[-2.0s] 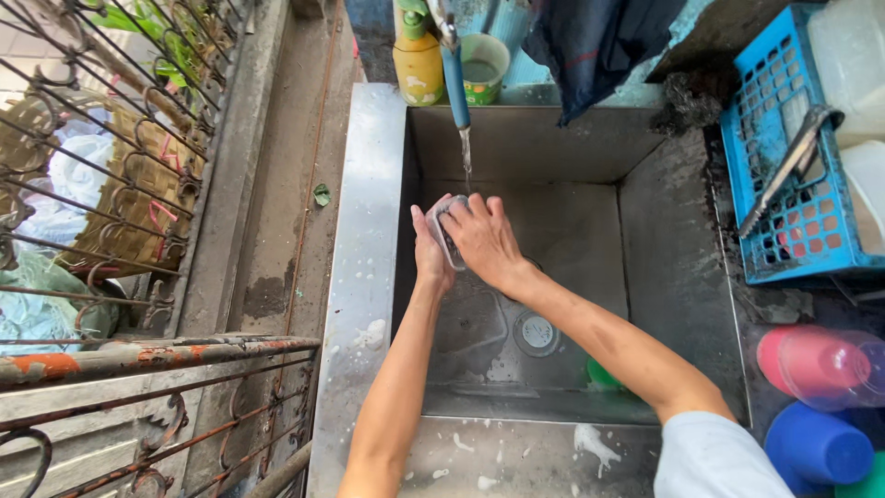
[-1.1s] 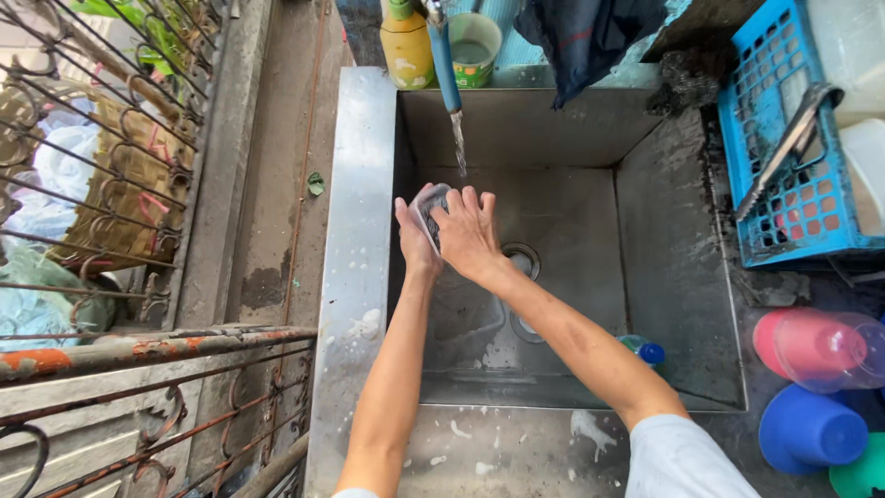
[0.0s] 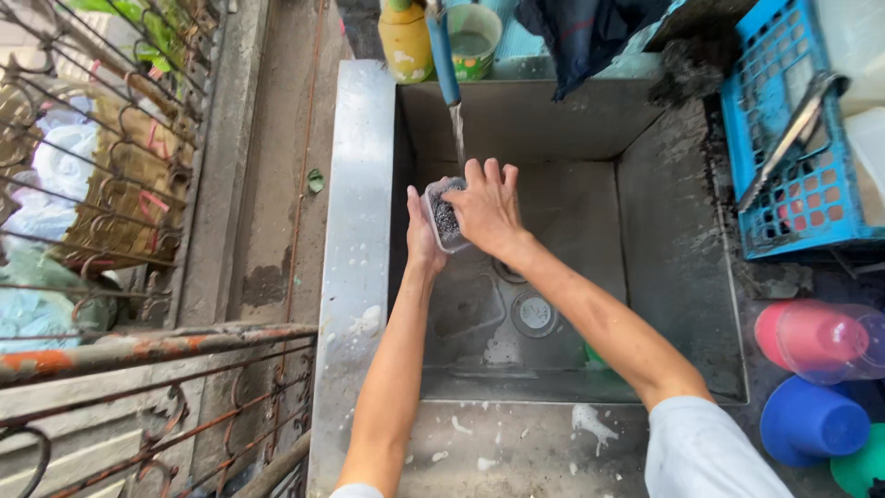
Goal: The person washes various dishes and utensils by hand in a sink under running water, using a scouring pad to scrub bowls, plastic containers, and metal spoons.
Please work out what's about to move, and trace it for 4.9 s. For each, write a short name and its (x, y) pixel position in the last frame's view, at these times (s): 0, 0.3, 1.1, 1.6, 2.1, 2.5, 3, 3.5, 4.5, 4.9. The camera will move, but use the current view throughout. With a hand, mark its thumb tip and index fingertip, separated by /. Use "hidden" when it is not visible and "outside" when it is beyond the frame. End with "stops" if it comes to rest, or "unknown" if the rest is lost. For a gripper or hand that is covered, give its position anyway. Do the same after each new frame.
small clear plastic container: (447, 214) (441, 212) (443, 210) (439, 217) (438, 217) (435, 218) (439, 215) (460, 188) (457, 199) (448, 192)
steel wool scouring pad: (447, 216) (442, 217) (440, 232) (439, 243) (442, 237) (441, 239) (440, 242) (503, 152) (450, 221) (480, 120)
left hand: (406, 187)/(444, 181) (403, 188)/(441, 181) (414, 182)/(444, 182) (394, 188)/(434, 177) (388, 187)/(433, 179) (403, 190)/(443, 189) (395, 188)/(435, 190) (428, 185)/(441, 196) (415, 199)/(428, 202) (421, 180)/(432, 183)
right hand: (452, 215)/(443, 211) (452, 213)/(442, 208) (448, 228)/(456, 225) (430, 228)/(445, 212) (442, 246)/(440, 225) (436, 223)/(443, 220) (437, 248)/(451, 240) (490, 144)/(494, 166) (452, 218)/(437, 207) (486, 128)/(475, 108)

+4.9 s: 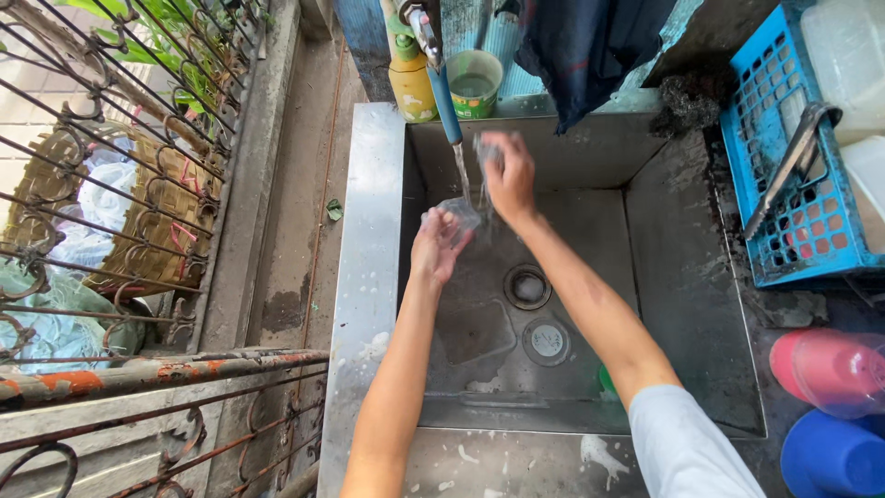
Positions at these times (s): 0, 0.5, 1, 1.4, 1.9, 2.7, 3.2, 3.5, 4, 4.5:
small clear plastic container: (458, 219) (456, 222) (454, 199) (457, 202) (462, 208) (458, 218) (480, 211) (616, 164) outside hidden
steel wool scouring pad: (488, 151) (475, 83) stops
clear rectangular plastic lid: (476, 331) (476, 331) (476, 331) (476, 331) (476, 331) (505, 356) (503, 279) (552, 209) (566, 184) (497, 218)
left hand: (432, 208)/(442, 211) (439, 193)/(453, 206) (451, 187)/(430, 186) (428, 191)/(471, 199) (435, 210)/(437, 215) (492, 351)/(488, 342) (495, 249)/(492, 245) (520, 184)/(523, 175) (504, 166)/(500, 159) (450, 208)/(448, 199)
right hand: (491, 158)/(481, 141) (429, 185)/(444, 193) (450, 161)/(449, 178) (444, 196)/(441, 194) (477, 176)/(452, 193) (467, 192)/(452, 209) (469, 217)/(481, 178) (601, 191)/(616, 140) outside (473, 285)/(468, 225)

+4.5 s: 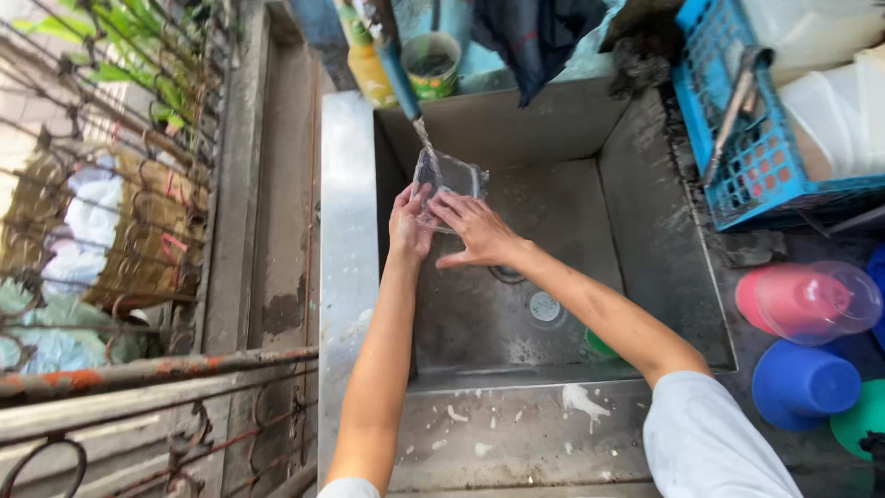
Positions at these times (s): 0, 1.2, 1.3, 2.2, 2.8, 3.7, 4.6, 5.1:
clear rectangular plastic lid: (448, 190) (440, 194) (447, 199) (456, 189) (448, 200) (447, 202) (442, 196) (434, 207)
left hand: (418, 192)/(416, 183) (410, 202)/(411, 185) (415, 201)/(415, 186) (429, 182)/(429, 183) (453, 211)/(444, 176) (450, 215)/(446, 183) (429, 195)/(428, 192) (439, 183)/(420, 159)
right hand: (442, 261)/(432, 204) (455, 172)/(483, 147) (466, 176)/(486, 157) (476, 184)/(480, 184) (440, 188)/(440, 177) (435, 192)/(439, 164) (453, 181)/(450, 148) (447, 182)/(443, 162)

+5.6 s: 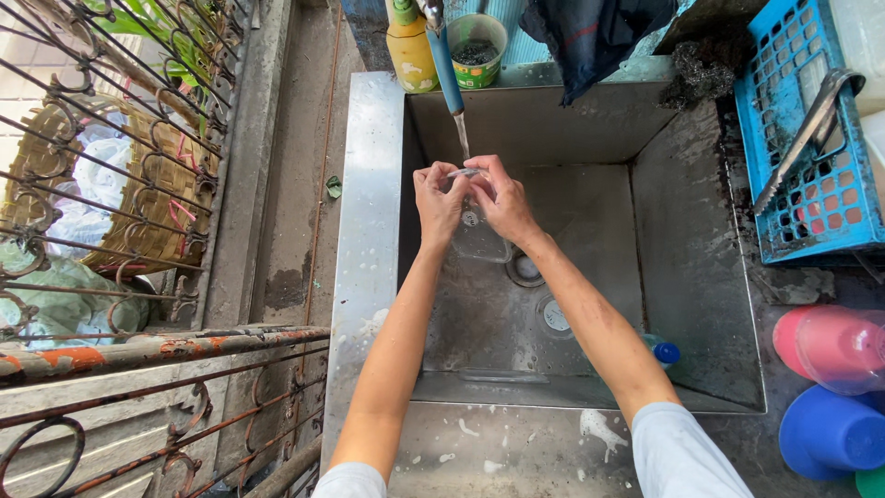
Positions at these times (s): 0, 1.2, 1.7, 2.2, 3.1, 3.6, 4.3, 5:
steel wool scouring pad: (474, 53) (474, 53) (474, 53) (474, 53) (474, 53) (481, 78) (490, 115) (463, 175)
clear rectangular plastic lid: (477, 217) (475, 211) (469, 215) (469, 227) (465, 210) (471, 189) (479, 213) (465, 209)
left hand: (465, 180)/(459, 176) (454, 186)/(458, 175) (455, 183)/(460, 175) (460, 188)/(464, 180) (455, 181)/(454, 169) (462, 199)/(462, 190) (467, 194)/(473, 170) (461, 203)/(463, 173)
right hand: (468, 185)/(464, 161) (458, 178)/(471, 160) (464, 170)/(477, 159) (479, 176)/(483, 177) (486, 166)/(478, 154) (466, 52)/(470, 44) (493, 124)/(482, 104) (465, 185)/(456, 175)

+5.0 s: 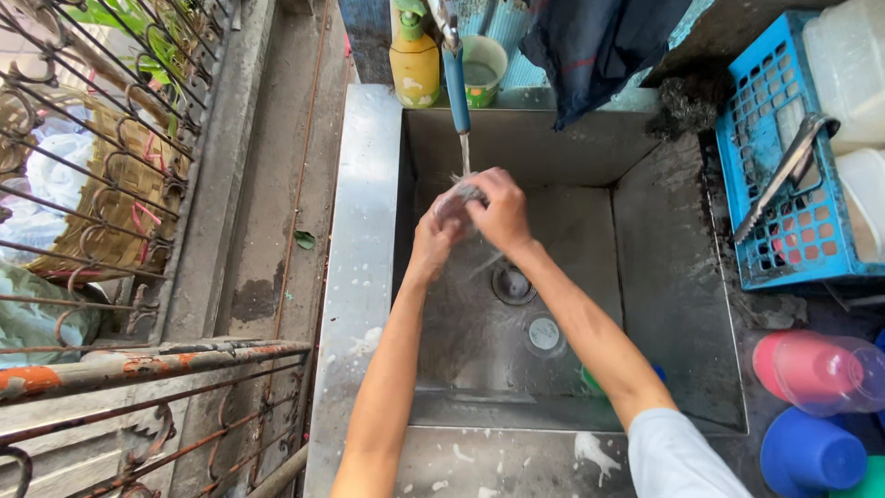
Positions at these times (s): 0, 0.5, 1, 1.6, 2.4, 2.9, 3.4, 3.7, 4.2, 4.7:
steel wool scouring pad: (470, 195) (452, 212) (455, 211) (455, 214) (487, 208) (500, 192) (482, 198) (479, 196) (465, 204) (460, 206)
left hand: (464, 222)/(467, 193) (461, 225)/(466, 196) (462, 227)/(468, 201) (462, 226)/(469, 201) (478, 250)/(470, 188) (462, 209)/(462, 193) (459, 219)/(458, 187) stops
right hand: (469, 205)/(461, 194) (461, 211)/(452, 196) (463, 213)/(450, 197) (466, 213)/(452, 195) (470, 215)/(476, 188) (481, 205)/(490, 176) (470, 200)/(467, 187) (470, 198)/(467, 185) (459, 202)/(454, 190) (455, 201)/(452, 189)

